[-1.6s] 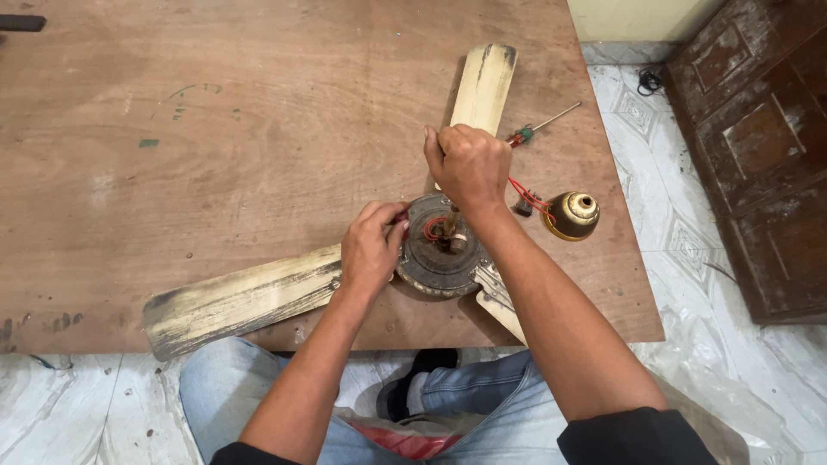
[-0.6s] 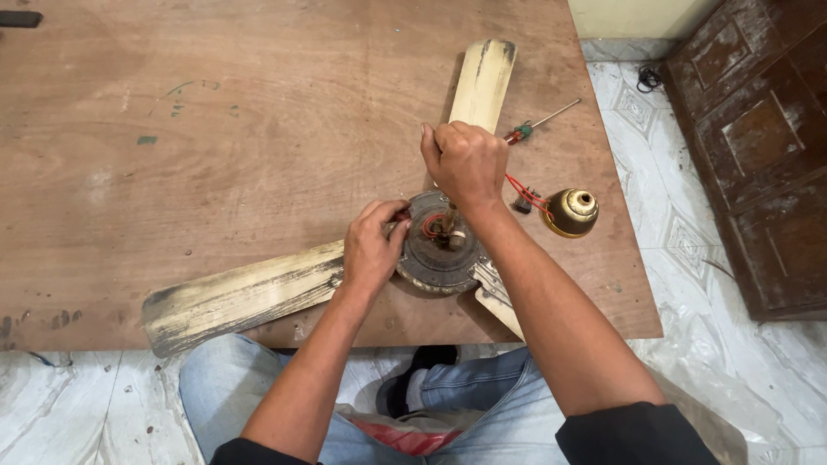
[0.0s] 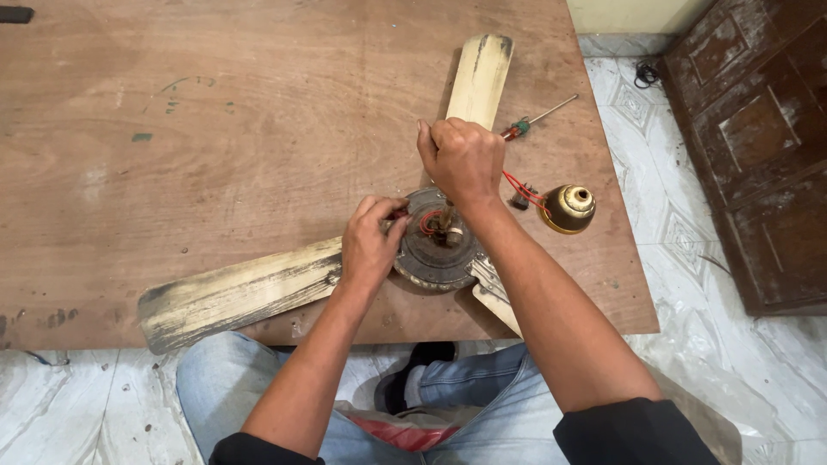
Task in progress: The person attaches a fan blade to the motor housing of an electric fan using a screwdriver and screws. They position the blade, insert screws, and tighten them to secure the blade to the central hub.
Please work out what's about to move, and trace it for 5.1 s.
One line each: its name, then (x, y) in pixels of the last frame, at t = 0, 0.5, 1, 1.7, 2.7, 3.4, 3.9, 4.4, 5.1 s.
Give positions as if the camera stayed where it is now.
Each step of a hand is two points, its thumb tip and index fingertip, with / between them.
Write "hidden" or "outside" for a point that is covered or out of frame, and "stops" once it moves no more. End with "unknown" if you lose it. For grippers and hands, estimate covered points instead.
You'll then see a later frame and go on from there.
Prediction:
left hand: (410, 221)/(405, 205) (411, 222)/(412, 205) (405, 222)/(401, 207) (408, 226)/(407, 206) (401, 230)/(400, 212) (400, 223)/(399, 216) (406, 203)/(412, 222) (411, 199)/(413, 227) (415, 194)/(407, 200)
right hand: (422, 123)/(442, 149) (420, 124)/(442, 150) (418, 124)/(441, 150) (419, 125)/(441, 151) (405, 145)/(441, 143) (425, 159)/(447, 144) (433, 154)/(442, 147) (435, 152)/(442, 147) (424, 152)/(444, 145)

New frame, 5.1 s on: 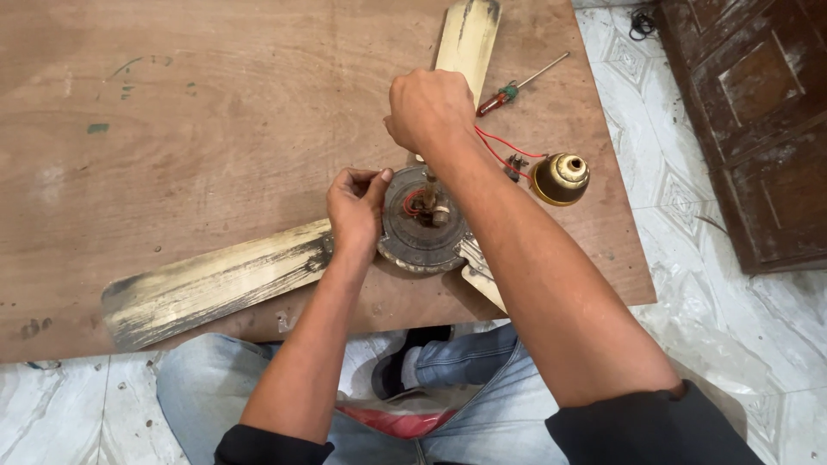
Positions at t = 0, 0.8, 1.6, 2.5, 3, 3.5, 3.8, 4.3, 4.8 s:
left hand: (387, 170)/(380, 177) (370, 169)/(380, 165) (362, 174)/(378, 192) (410, 195)/(398, 198) (407, 204)/(399, 191) (393, 202)/(392, 193) (392, 203)/(393, 187) (369, 194)/(374, 195) (380, 178)/(387, 203)

